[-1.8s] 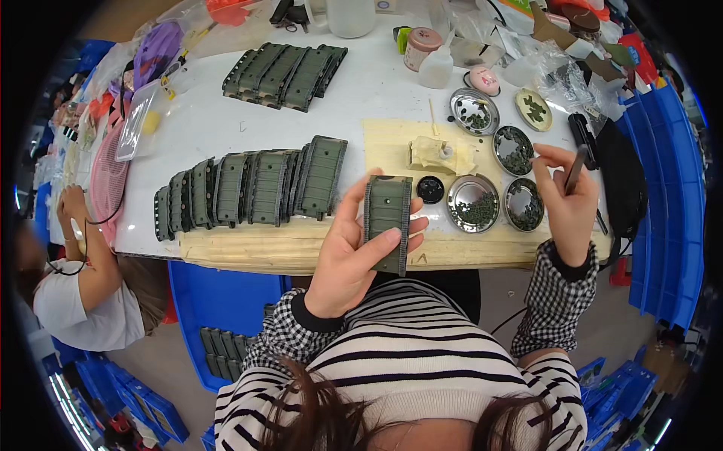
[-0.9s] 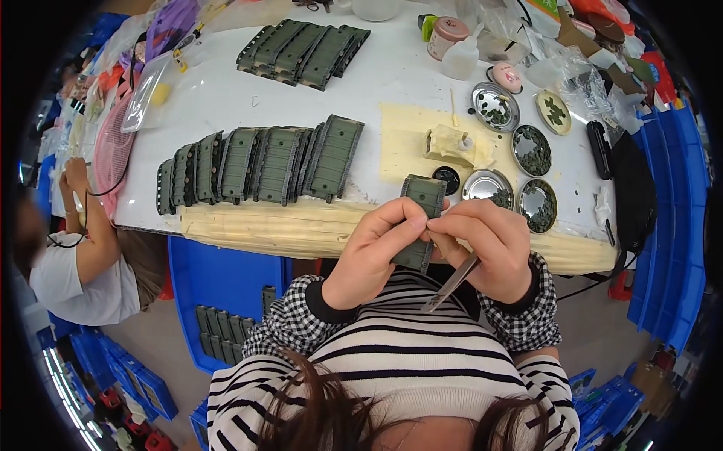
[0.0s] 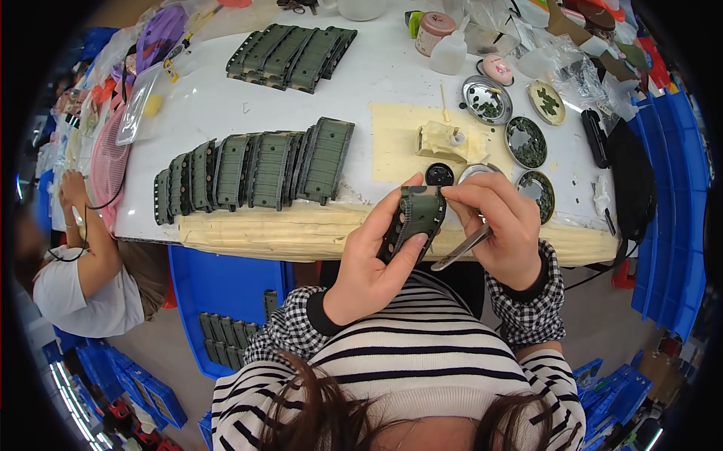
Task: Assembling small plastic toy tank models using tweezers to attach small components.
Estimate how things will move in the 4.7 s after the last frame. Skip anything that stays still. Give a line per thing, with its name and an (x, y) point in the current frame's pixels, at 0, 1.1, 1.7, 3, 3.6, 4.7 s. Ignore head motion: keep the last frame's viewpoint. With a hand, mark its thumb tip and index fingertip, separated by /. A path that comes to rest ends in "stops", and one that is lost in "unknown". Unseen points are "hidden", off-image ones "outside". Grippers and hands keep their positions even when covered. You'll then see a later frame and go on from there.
green toy tank hull: (415, 222) (420, 228) (411, 221) (420, 240) (421, 243) (397, 236)
metal tweezers: (462, 247) (466, 266) (537, 247) (451, 270) (439, 278) (458, 139)
left hand: (418, 238)/(410, 177) (417, 243)/(414, 183) (415, 240)/(407, 185) (422, 255)/(430, 188) (420, 250)/(433, 185) (379, 200)/(411, 186)
right hand: (458, 206)/(452, 188) (463, 218)/(457, 195) (501, 205)/(507, 187) (450, 225)/(454, 207) (452, 235)/(444, 211) (473, 145)/(464, 119)

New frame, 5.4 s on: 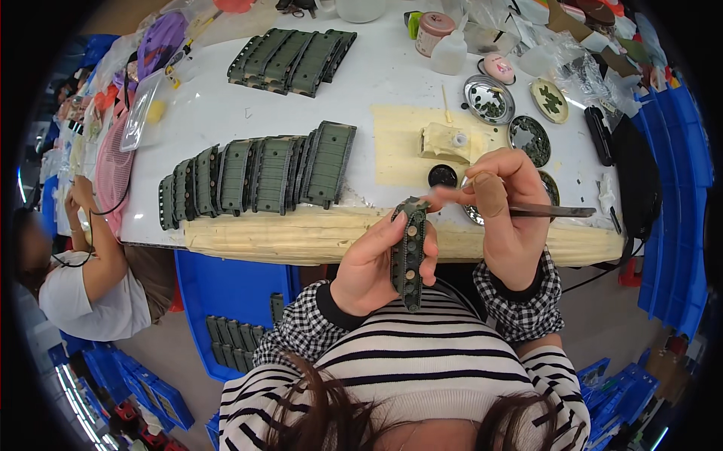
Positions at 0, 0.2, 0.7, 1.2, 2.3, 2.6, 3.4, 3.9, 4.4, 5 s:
green toy tank hull: (410, 253) (410, 254) (408, 239) (402, 232) (405, 225) (396, 229) (411, 242) (412, 247) (415, 246) (406, 236)
metal tweezers: (537, 211) (535, 212) (543, 181) (542, 230) (506, 170) (485, 167) (498, 250) (487, 253) (496, 253) (513, 253)
thin wooden glue stick: (461, 188) (459, 189) (481, 142) (462, 177) (472, 133) (465, 132) (459, 130) stops
left hand: (392, 209)/(437, 200) (392, 209)/(437, 200) (384, 205)/(415, 177) (415, 248)/(416, 185) (394, 229)/(411, 188) (349, 201)/(412, 195) (384, 217)/(431, 215) (384, 225)/(430, 218) (383, 223)/(432, 221) (399, 238)/(421, 211)
right hand: (477, 178)/(471, 172) (474, 179)/(470, 174) (499, 140)/(500, 137) (482, 166)/(485, 161) (487, 129)/(493, 122) (474, 140)/(476, 127) (441, 255)/(445, 216) (433, 258)/(426, 225) (448, 260)/(442, 231) (463, 247)/(454, 226)

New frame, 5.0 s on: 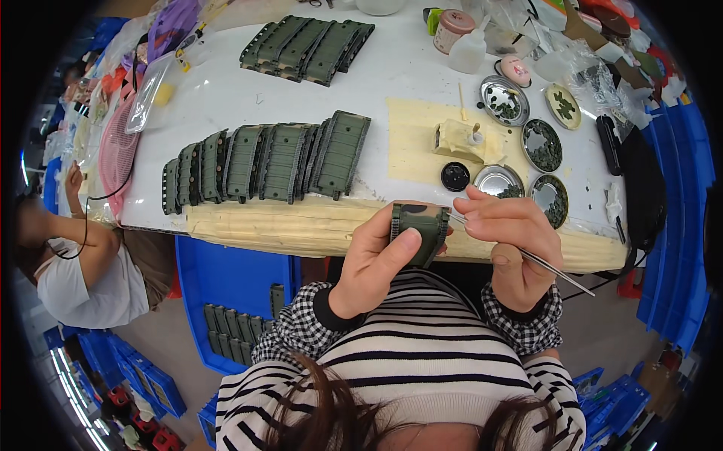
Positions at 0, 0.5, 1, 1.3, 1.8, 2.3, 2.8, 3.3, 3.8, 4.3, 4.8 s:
green toy tank hull: (418, 232) (310, 204) (143, 194) (162, 181) (165, 183) (167, 186) stops
green toy tank hull: (329, 53) (329, 53) (329, 53) (329, 53) (329, 53) (343, 22) (321, 200) (370, 214) (399, 229) (405, 231) (425, 230)
metal tweezers: (525, 255) (564, 245) (568, 246) (565, 249) (572, 255) (566, 263) (550, 226) (554, 210) (549, 205) (548, 204) (555, 233)
left hand: (410, 234)/(433, 208) (344, 216)/(304, 166) (156, 181)/(148, 174) (173, 172)/(171, 168) (226, 83)/(214, 87) (343, 47)/(315, 48) (333, 218)/(320, 138) (366, 213)/(368, 185) (403, 231)/(402, 196) (404, 233)/(399, 179) (418, 218)/(438, 227)
right hand: (475, 246)/(468, 225) (569, 249)/(532, 208) (559, 236)/(536, 214) (546, 241)/(533, 218) (550, 241)/(536, 221) (572, 270)/(547, 224) (529, 213)/(532, 192) (524, 190)/(524, 190) (519, 186)/(520, 184) (517, 186)/(518, 184) (521, 215)/(515, 204)

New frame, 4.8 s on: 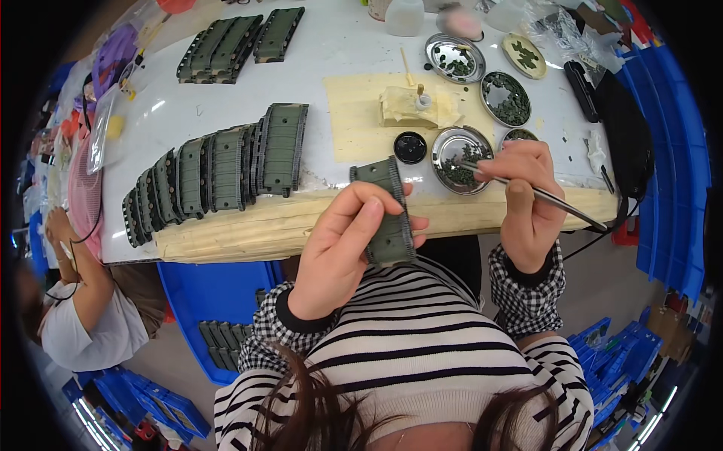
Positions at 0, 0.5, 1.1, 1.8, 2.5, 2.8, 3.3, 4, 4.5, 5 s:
green toy tank hull: (384, 212) (404, 209) (406, 212) (405, 211) (400, 204) (396, 200) (401, 208) (400, 207) (336, 208) (338, 205)
metal tweezers: (533, 193) (493, 215) (495, 208) (493, 209) (499, 211) (497, 214) (494, 214) (498, 206) (478, 157) (478, 153)
left hand: (372, 200)/(397, 206) (383, 177)/(409, 206) (383, 177)/(405, 212) (383, 176)/(405, 208) (382, 175)/(407, 199) (381, 177)/(401, 202) (378, 177)/(403, 213) (380, 185)/(404, 180) (351, 215)/(342, 164) (345, 200)/(337, 160)
right hand: (490, 178)/(482, 166) (435, 219)/(427, 199) (442, 209)/(430, 194) (439, 212)/(427, 195) (466, 213)/(435, 191) (466, 214)/(433, 188) (447, 214)/(426, 196) (469, 199)/(435, 191) (440, 145)/(428, 141) (443, 142)/(428, 141)

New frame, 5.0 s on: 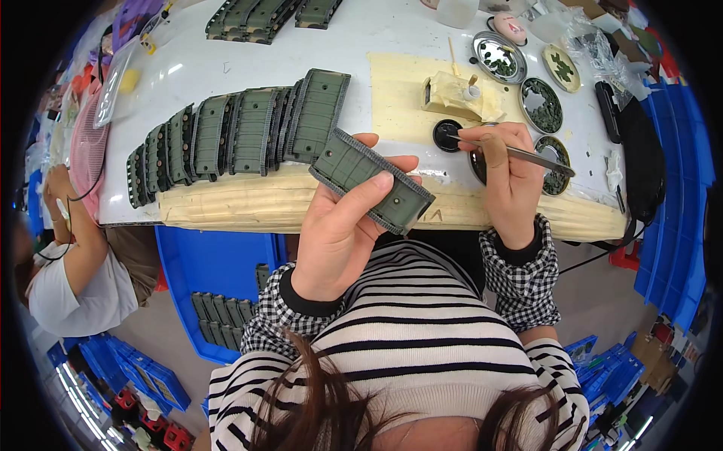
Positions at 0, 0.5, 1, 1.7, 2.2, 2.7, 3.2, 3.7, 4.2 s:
green toy tank hull: (372, 183) (383, 174) (385, 173) (384, 175) (386, 177) (393, 178) (395, 180) (402, 178) (409, 176)
metal tweezers: (514, 152) (527, 221) (526, 216) (523, 218) (522, 220) (521, 237) (527, 244) (522, 259) (528, 266)
left hand: (380, 178)/(373, 136) (383, 165)/(380, 133) (388, 164)/(384, 133) (389, 164)/(385, 134) (392, 165)/(390, 137) (392, 168)/(395, 139) (395, 167)/(402, 138) (398, 168)/(410, 138) (401, 167)/(419, 134)
right hand: (482, 135)/(465, 132) (506, 212)/(470, 198) (496, 206)/(465, 190) (484, 209)/(462, 191) (478, 204)/(461, 194) (471, 223)/(463, 203) (473, 235)/(468, 209) (465, 251)/(470, 216) (471, 271)/(477, 217)

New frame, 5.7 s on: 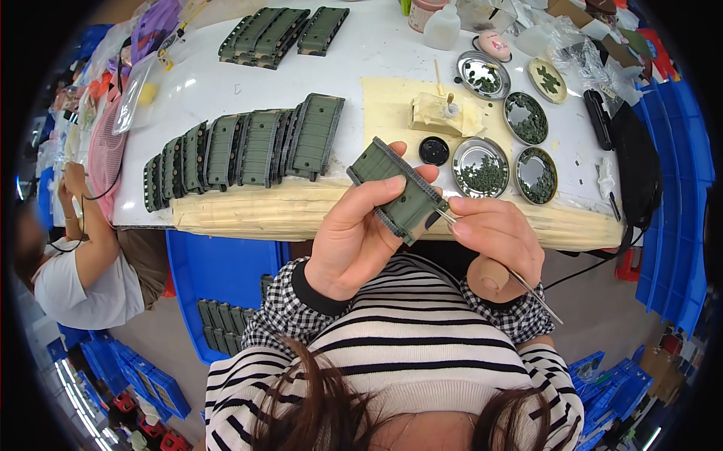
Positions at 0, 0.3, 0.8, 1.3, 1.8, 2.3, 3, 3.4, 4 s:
green toy tank hull: (398, 191) (399, 191) (401, 190) (397, 192) (384, 186) (413, 194) (426, 192) (426, 196) (395, 178)
metal tweezers: (505, 267) (505, 266) (505, 264) (517, 258) (538, 174) (543, 191) (517, 203) (511, 205) (513, 175)
left hand: (384, 183)/(402, 146) (387, 181)/(398, 148) (386, 182)/(399, 147) (390, 188)/(395, 148) (395, 190)/(382, 145) (412, 178)/(427, 186) (412, 167)/(435, 175) (410, 171)/(437, 179) (380, 175)/(383, 129)
right hand: (457, 274)/(455, 227) (457, 272)/(458, 223) (458, 265)/(458, 221) (500, 255)/(474, 219) (508, 159)/(502, 157) (502, 174)/(497, 164) (490, 191)/(461, 175) (481, 195)/(453, 176) (483, 156)/(462, 152)

